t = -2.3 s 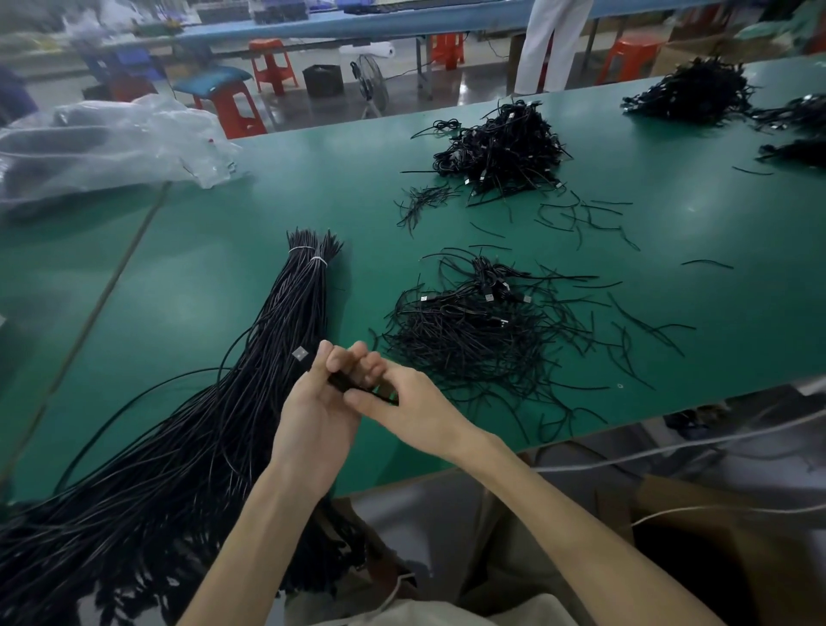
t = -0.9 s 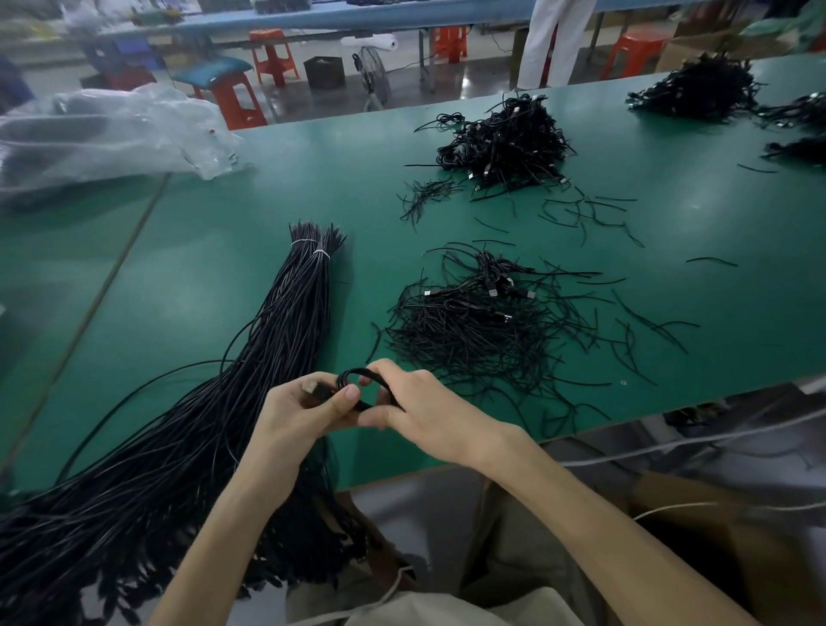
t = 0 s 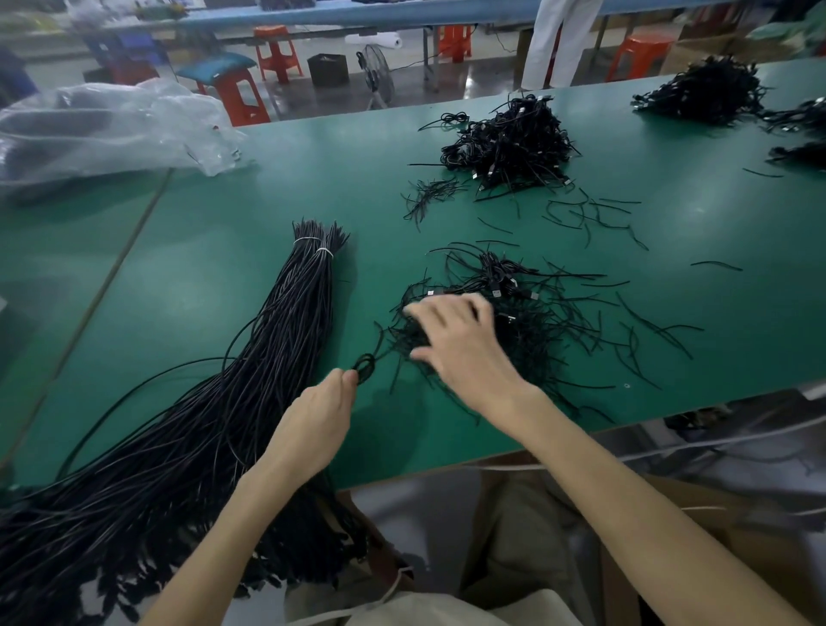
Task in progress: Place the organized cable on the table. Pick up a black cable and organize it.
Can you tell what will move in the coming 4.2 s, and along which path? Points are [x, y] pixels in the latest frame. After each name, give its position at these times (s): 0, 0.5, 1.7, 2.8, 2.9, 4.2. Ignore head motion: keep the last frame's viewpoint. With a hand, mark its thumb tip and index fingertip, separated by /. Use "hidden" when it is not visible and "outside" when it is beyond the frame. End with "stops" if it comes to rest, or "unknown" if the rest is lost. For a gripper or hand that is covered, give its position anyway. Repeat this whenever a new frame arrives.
black USB cable: [360, 370] [343, 361] [378, 361] [369, 377] [367, 375] [351, 390]
black twist tie: hidden hidden [396, 362] [382, 385] [380, 385] [361, 392]
left hand: [353, 371]/[340, 407] [332, 361]/[333, 399] [370, 366]/[372, 402] [356, 367]/[390, 388] [353, 366]/[371, 403] [348, 378]/[344, 422]
right hand: [410, 352]/[411, 307] [463, 342]/[464, 336] [386, 365]/[406, 353] [360, 398]/[357, 372] [357, 400]/[363, 371] [362, 403]/[380, 402]

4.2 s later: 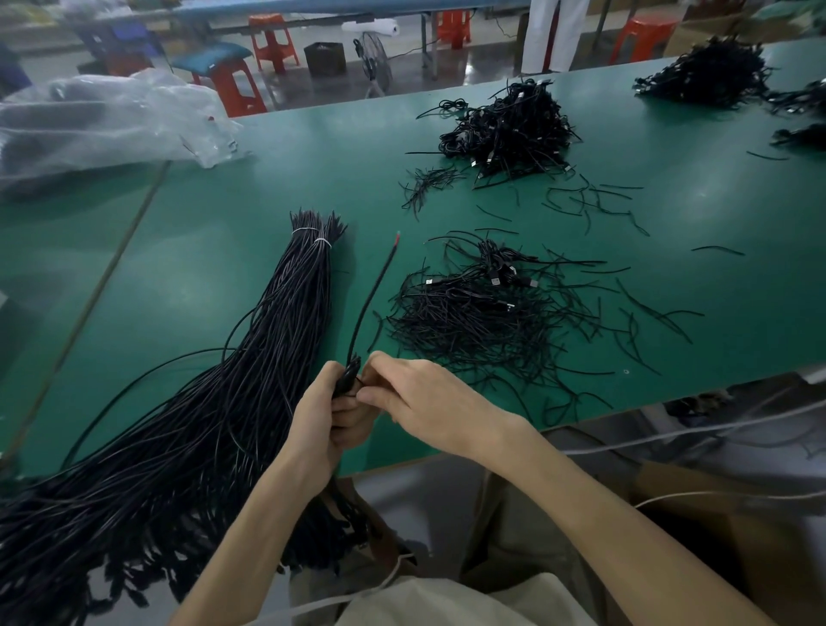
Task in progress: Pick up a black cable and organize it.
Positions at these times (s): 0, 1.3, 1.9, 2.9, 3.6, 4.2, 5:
black USB cable: [347, 377] [364, 356] [369, 333] [381, 348] [369, 359] [370, 344] [379, 353]
black twist tie: [357, 378] [372, 356] [378, 344] [388, 351] [380, 359] [375, 361] [389, 354]
left hand: [344, 366]/[341, 408] [348, 380]/[362, 333] [366, 322]/[373, 342] [374, 354]/[378, 351] [349, 371]/[379, 322] [369, 349]/[363, 376] [364, 357]/[375, 359]
right hand: [359, 389]/[376, 389] [385, 362]/[393, 367] [384, 344]/[392, 353] [395, 358]/[399, 359] [396, 353]/[403, 367] [388, 358]/[396, 369] [396, 358]/[405, 365]

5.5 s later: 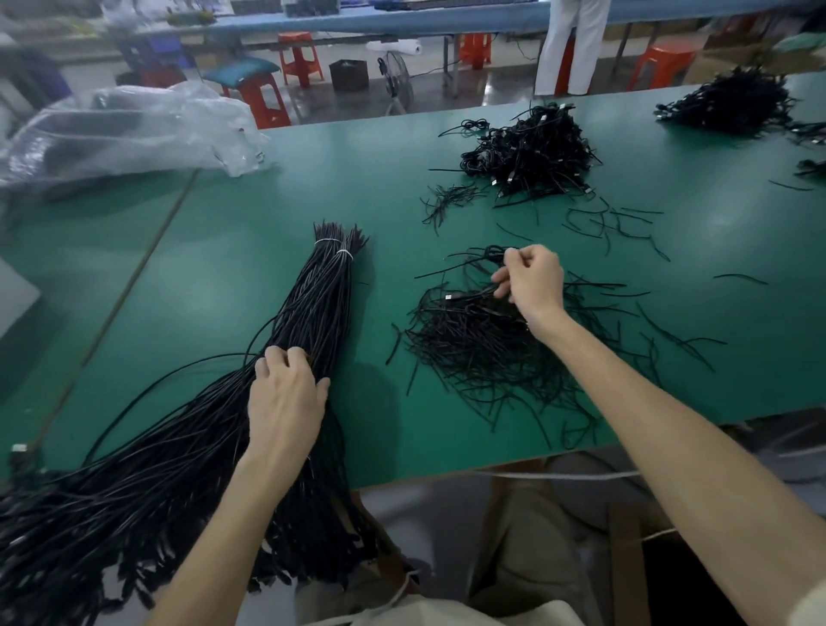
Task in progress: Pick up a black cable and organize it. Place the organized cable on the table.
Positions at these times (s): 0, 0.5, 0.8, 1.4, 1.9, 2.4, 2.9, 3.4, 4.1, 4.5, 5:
black USB cable: [501, 259] [535, 287] stops
black USB cable: hidden hidden hidden [368, 357] [405, 361] [403, 293] [381, 301] [376, 352] [376, 395] [371, 393] [379, 412]
left hand: [324, 381]/[296, 364] [314, 364]/[298, 364] [305, 344]/[286, 344] [384, 385]/[377, 387] [354, 396]/[338, 422] [256, 301]/[300, 282] [278, 301]/[294, 283] [320, 320]/[359, 311] [347, 314]/[365, 328] [346, 325]/[358, 347] [369, 356]/[377, 399]
right hand: [514, 250]/[508, 258] [459, 316]/[456, 314] [430, 343]/[428, 341] [395, 396]/[377, 345] [495, 291]/[468, 314] [532, 327]/[521, 325] [501, 369]/[505, 341] [392, 377]/[384, 405] [390, 402]/[399, 449] [395, 398]/[404, 448] [402, 401]/[423, 447]

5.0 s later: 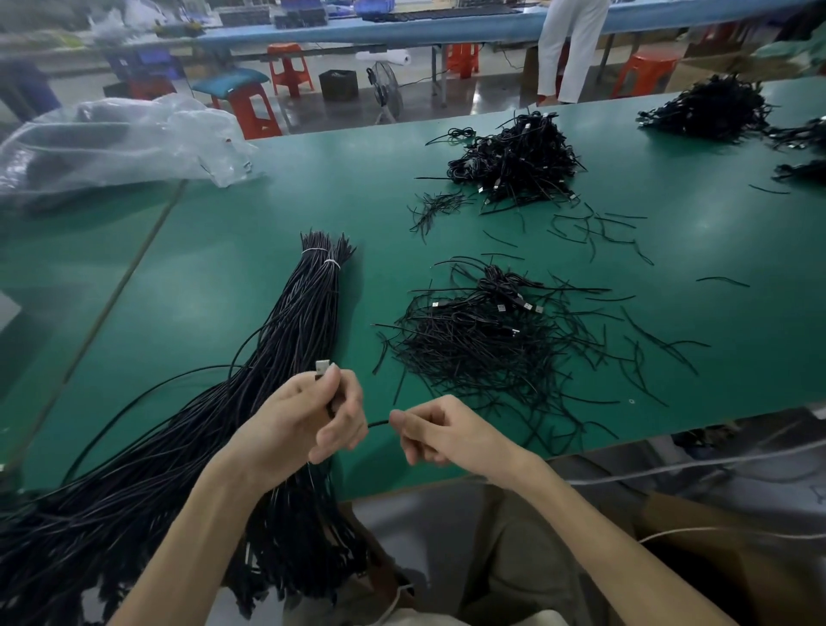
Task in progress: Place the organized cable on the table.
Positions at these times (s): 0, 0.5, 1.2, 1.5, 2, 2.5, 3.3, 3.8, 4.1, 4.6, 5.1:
black USB cable: [361, 425] [339, 436] [369, 423] [348, 408] [325, 425] [342, 417] [352, 394] [326, 394] [333, 410] [365, 410] [369, 389]
left hand: [350, 368]/[358, 412] [355, 378]/[397, 446] [405, 424]/[429, 444] [374, 385]/[403, 364] [297, 347]/[327, 386] [358, 378]/[402, 386] [366, 376]/[405, 382] [317, 335]/[342, 344] [332, 346]/[342, 393] [369, 361]/[379, 409] [385, 390]/[399, 395]
right hand: [385, 413]/[407, 458] [388, 412]/[417, 451] [375, 376]/[415, 416] [366, 368]/[392, 416] [357, 425]/[404, 460] [353, 363]/[392, 414] [366, 345]/[403, 401] [360, 405]/[388, 445] [347, 442]/[351, 376] [363, 431]/[365, 414] [364, 409]/[370, 377]

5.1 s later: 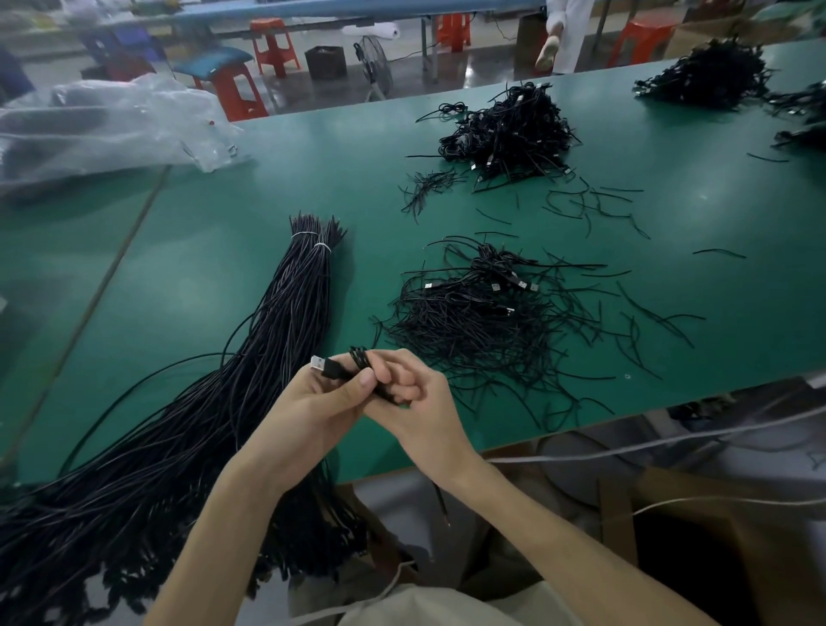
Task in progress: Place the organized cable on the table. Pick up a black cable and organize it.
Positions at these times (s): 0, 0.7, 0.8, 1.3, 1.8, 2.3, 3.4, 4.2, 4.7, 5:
black USB cable: [361, 370] [369, 389] [367, 387] [374, 393] [365, 402] [377, 387] [352, 361] [350, 360] [381, 349] [379, 350]
black twist tie: hidden hidden hidden hidden hidden hidden hidden [449, 333] [380, 363] [379, 370]
left hand: [377, 371]/[392, 376] [370, 403]/[364, 398] [366, 402]/[363, 392] [365, 400]/[365, 395] [375, 404]/[358, 404] [366, 388]/[347, 415] [335, 366]/[342, 401] [335, 364]/[346, 397] [365, 353]/[377, 387] [363, 354]/[365, 389]
right hand: [358, 391]/[363, 359] [351, 416]/[365, 379] [348, 420]/[363, 373] [370, 427]/[372, 398] [392, 403]/[384, 409] [387, 394]/[392, 354] [482, 321]/[484, 325] [452, 326]/[452, 325] [389, 364]/[406, 360] [380, 375]/[398, 354]

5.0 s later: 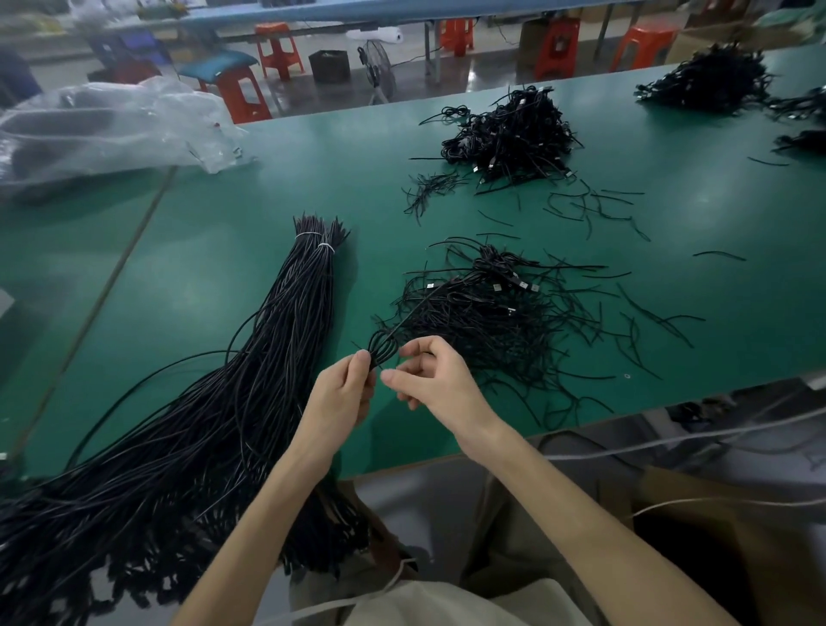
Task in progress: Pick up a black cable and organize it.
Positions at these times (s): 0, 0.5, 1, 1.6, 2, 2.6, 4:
black USB cable: [381, 348] [388, 366] [380, 361] [381, 356] [361, 379] [381, 325] [376, 373]
black twist tie: [381, 368] [376, 378] [374, 376] [382, 362] [373, 370] [379, 344] [384, 368]
left hand: [365, 352]/[366, 387] [369, 364]/[368, 397] [365, 362]/[361, 395] [369, 368]/[391, 373] [361, 390]/[374, 358] [370, 338]/[379, 371] [356, 370]/[368, 325]
right hand: [381, 372]/[399, 353] [366, 393]/[356, 361] [379, 379]/[381, 373] [390, 357]/[395, 364] [378, 380]/[378, 380] [383, 348]/[385, 358] [415, 367]/[397, 369]

